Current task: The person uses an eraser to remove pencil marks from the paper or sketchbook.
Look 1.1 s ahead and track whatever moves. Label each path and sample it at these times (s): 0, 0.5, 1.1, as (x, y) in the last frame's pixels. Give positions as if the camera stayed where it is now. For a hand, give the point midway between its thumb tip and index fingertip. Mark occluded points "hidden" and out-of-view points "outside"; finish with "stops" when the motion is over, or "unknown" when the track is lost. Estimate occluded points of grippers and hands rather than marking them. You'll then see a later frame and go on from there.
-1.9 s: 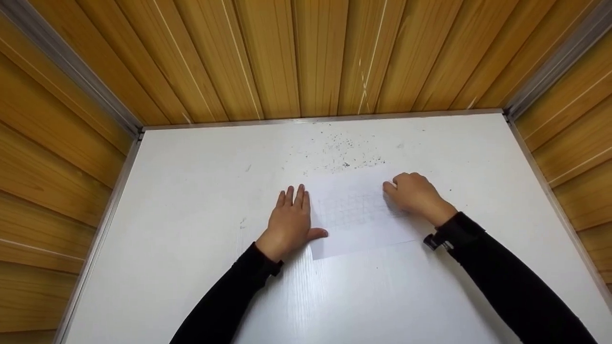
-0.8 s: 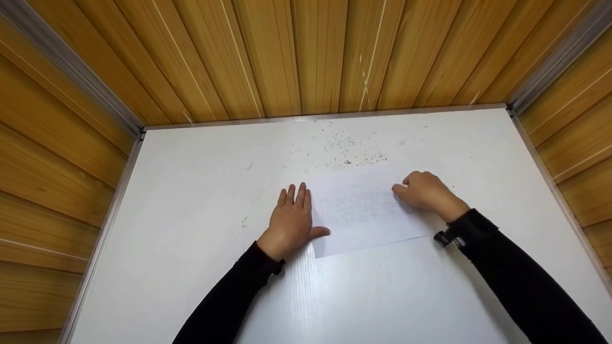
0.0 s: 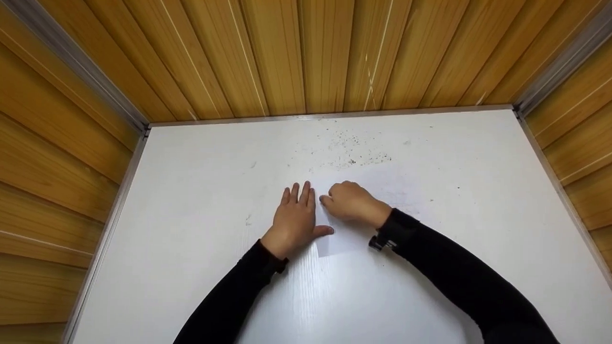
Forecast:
small white eraser: (329, 196) (380, 190) hidden
right hand: (332, 204) (380, 200) unknown

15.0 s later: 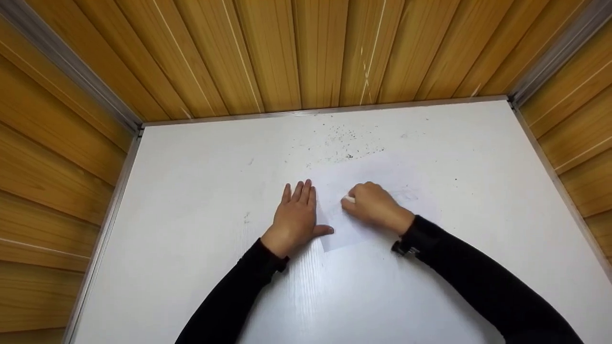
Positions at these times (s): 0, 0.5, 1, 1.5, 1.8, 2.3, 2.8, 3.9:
small white eraser: (350, 199) (424, 183) (340, 202) (373, 194) (429, 185) (379, 195) (337, 203) (366, 201)
right hand: (355, 205) (426, 194) (346, 211) (379, 204) (427, 192) (382, 206) (345, 210) (369, 210)

